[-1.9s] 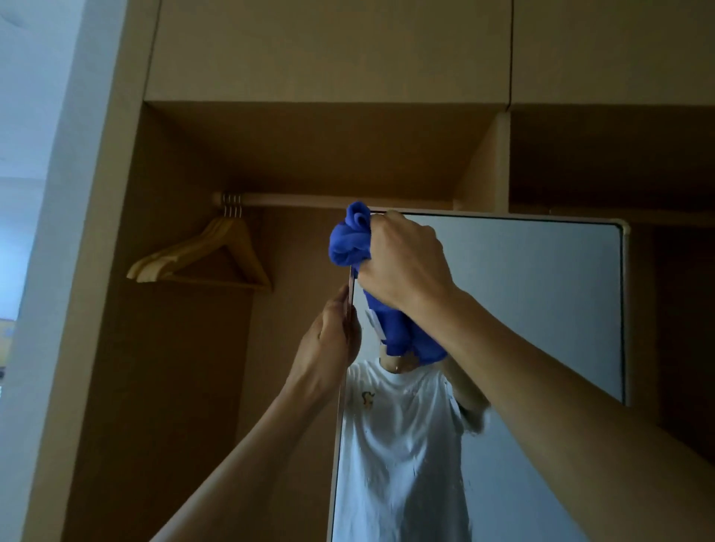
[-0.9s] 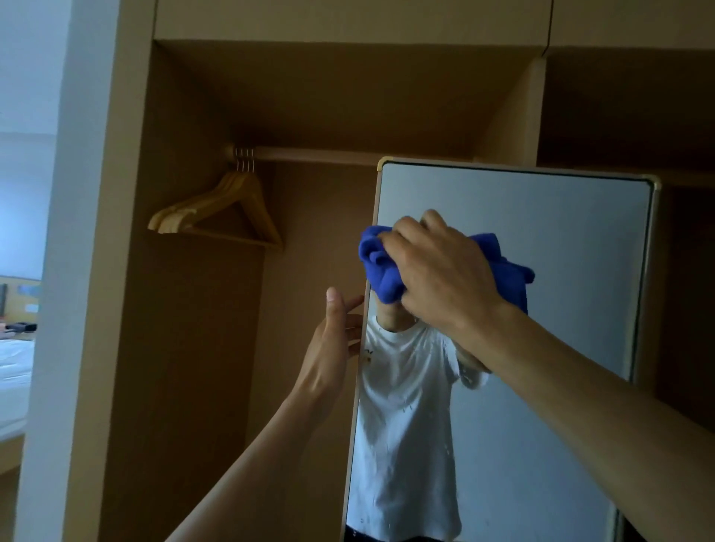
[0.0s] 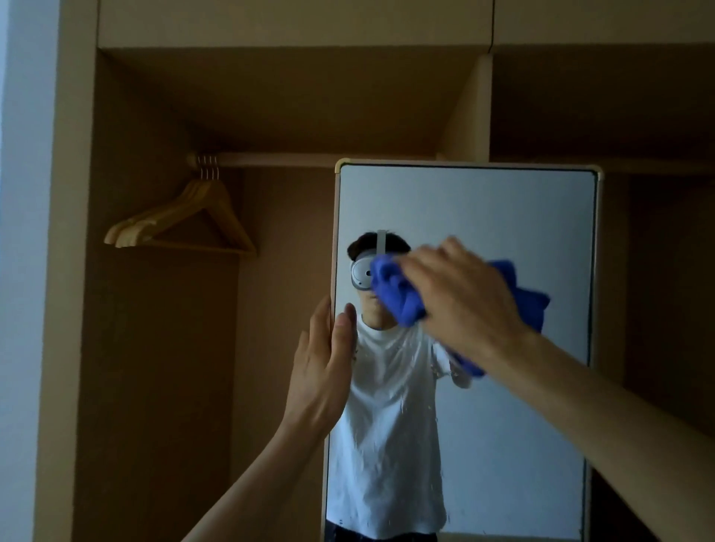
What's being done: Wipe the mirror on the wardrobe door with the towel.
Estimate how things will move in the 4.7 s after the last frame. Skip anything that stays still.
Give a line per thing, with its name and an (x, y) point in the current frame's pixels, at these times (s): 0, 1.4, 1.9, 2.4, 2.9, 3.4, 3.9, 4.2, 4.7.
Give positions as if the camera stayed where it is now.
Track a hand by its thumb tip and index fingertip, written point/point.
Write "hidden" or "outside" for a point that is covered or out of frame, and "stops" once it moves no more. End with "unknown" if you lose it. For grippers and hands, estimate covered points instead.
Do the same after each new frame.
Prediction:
blue towel: (458, 304) (502, 263) (450, 323) (453, 316) (534, 315) (575, 340) (604, 352) (604, 308) (593, 300)
left hand: (342, 312)/(338, 293) (371, 283)/(335, 265) (343, 277)/(341, 279) (356, 287)/(334, 265) (369, 314)/(328, 286) (373, 315)/(330, 292) (372, 319)/(330, 296) (388, 314)/(331, 293) (370, 287)/(334, 278)
right hand: (423, 292)/(412, 281) (498, 240)/(496, 218) (419, 312)/(399, 299) (424, 330)/(409, 311) (506, 313)/(486, 311) (544, 331)/(518, 329) (570, 341)/(560, 333) (598, 286)/(587, 272) (605, 264)/(611, 248)

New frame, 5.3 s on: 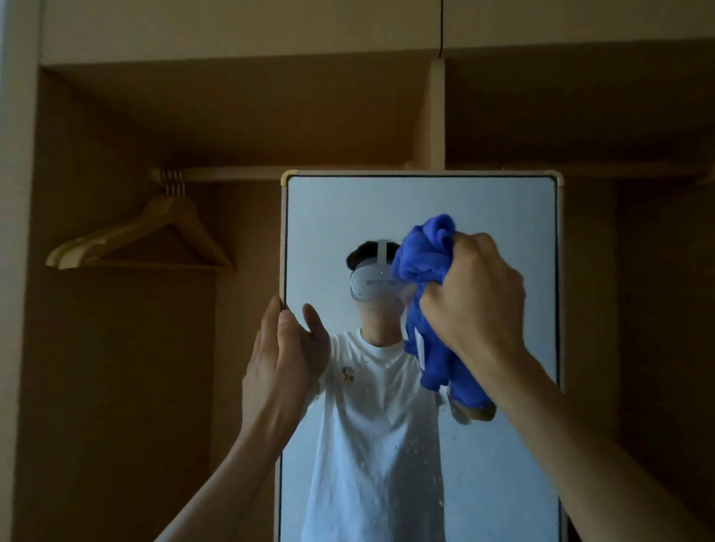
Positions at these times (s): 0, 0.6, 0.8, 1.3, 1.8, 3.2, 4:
blue towel: (438, 307) (356, 346) (358, 383) (355, 382) (397, 391) (485, 450) (547, 396)
left hand: (285, 310)/(279, 285) (244, 336)/(293, 328) (239, 354)/(284, 339) (234, 369)/(280, 350) (255, 369)/(297, 370) (296, 426)/(274, 387) (310, 445)/(274, 404)
right hand: (436, 277)/(444, 251) (305, 340)/(302, 323) (317, 393)/(306, 370) (323, 372)/(318, 358) (361, 367)/(360, 362) (449, 426)/(435, 421) (520, 384)/(503, 374)

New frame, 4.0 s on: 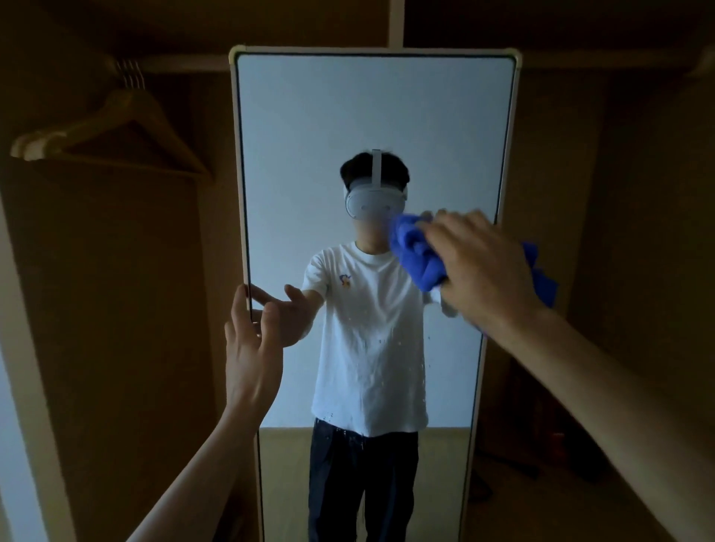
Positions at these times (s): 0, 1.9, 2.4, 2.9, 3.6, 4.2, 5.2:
blue towel: (467, 266) (347, 287) (258, 307) (338, 286) (306, 326) (301, 368) (338, 374)
left hand: (269, 306)/(242, 281) (240, 302)/(245, 282) (229, 301)/(253, 293) (241, 276)/(259, 284) (203, 322)/(252, 315) (209, 334)/(252, 327) (234, 342)/(260, 339)
right hand: (445, 255)/(436, 251) (348, 286)/(360, 258) (257, 308)/(259, 278) (339, 274)/(350, 249) (280, 340)/(268, 319) (272, 370)/(265, 356) (303, 368)/(297, 363)

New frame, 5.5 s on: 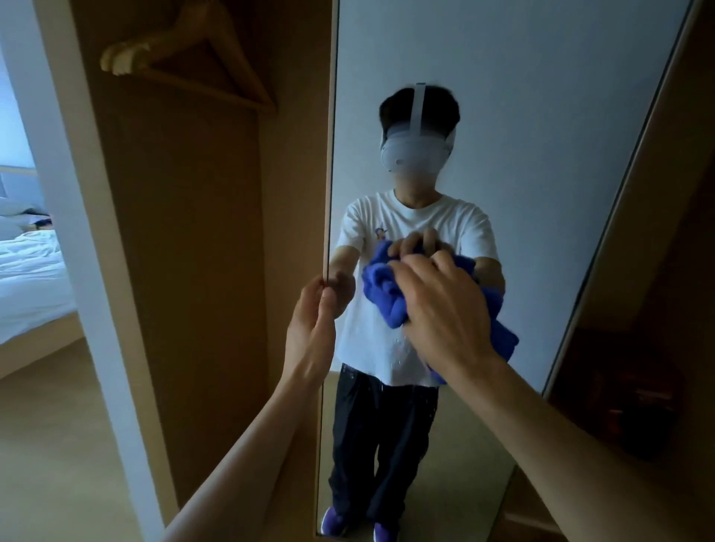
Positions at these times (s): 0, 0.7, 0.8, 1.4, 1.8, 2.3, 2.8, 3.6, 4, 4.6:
blue towel: (438, 311) (477, 304) (469, 333) (485, 358) (522, 331) (555, 331) (574, 324) (561, 345) (563, 326) (425, 306)
left hand: (327, 289)/(332, 278) (353, 310)/(325, 282) (354, 311)/(328, 283) (350, 308)/(326, 284) (354, 314)/(324, 285) (363, 316)/(319, 288) (363, 319)/(320, 289) (356, 320)/(319, 290) (345, 310)/(321, 283) (320, 301)/(330, 278)
right hand: (406, 293)/(402, 280) (454, 292)/(444, 283) (436, 330)/(425, 315) (452, 346)/(445, 348) (485, 314)/(478, 310) (521, 305)/(513, 302) (552, 299)/(535, 297) (577, 337)/(582, 310) (570, 317)/(588, 293) (430, 313)/(438, 281)

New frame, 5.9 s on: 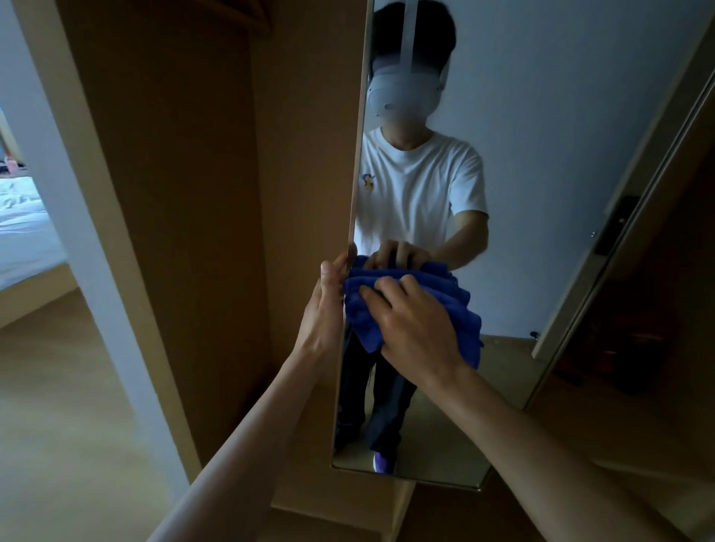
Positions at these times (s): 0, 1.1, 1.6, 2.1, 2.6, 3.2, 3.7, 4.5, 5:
blue towel: (413, 318) (412, 337) (418, 349) (439, 346) (457, 342) (489, 355) (514, 348) (588, 337) (608, 324)
left hand: (326, 258)/(349, 251) (329, 284)/(360, 296) (333, 290)/(352, 289) (338, 306)/(346, 296) (355, 309)/(349, 294) (382, 316)/(350, 292) (390, 320)/(345, 291) (392, 323)/(344, 293) (390, 325)/(341, 295)
right hand: (380, 320)/(371, 292) (378, 341)/(370, 308) (392, 358)/(380, 324) (414, 349)/(400, 317) (423, 341)/(413, 313) (456, 357)/(444, 328) (480, 348)/(470, 317) (570, 321)/(562, 297) (598, 328)/(606, 287)

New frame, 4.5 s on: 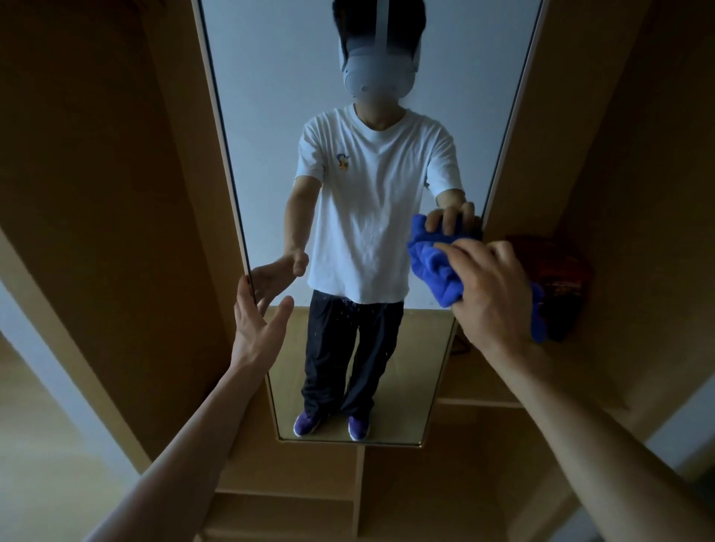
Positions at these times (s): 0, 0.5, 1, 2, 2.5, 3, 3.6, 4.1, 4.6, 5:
blue towel: (469, 285) (487, 270) (459, 300) (301, 284) (287, 313) (305, 324) (312, 356) (316, 349) (352, 337) (344, 315)
left hand: (292, 293)/(247, 270) (292, 297)/(244, 272) (284, 301)/(254, 274) (235, 289)/(256, 276) (221, 292)/(256, 283) (224, 305)/(251, 290) (222, 310)/(249, 295) (229, 312)/(255, 297) (269, 330)/(263, 298) (262, 346)/(258, 303)
right hand: (452, 272)/(446, 249) (481, 276)/(483, 235) (459, 300)/(477, 267) (306, 304)/(310, 269) (277, 319)/(268, 290) (284, 335)/(271, 301) (284, 367)/(272, 336) (289, 358)/(277, 330) (327, 341)/(313, 315) (325, 318)/(314, 286)

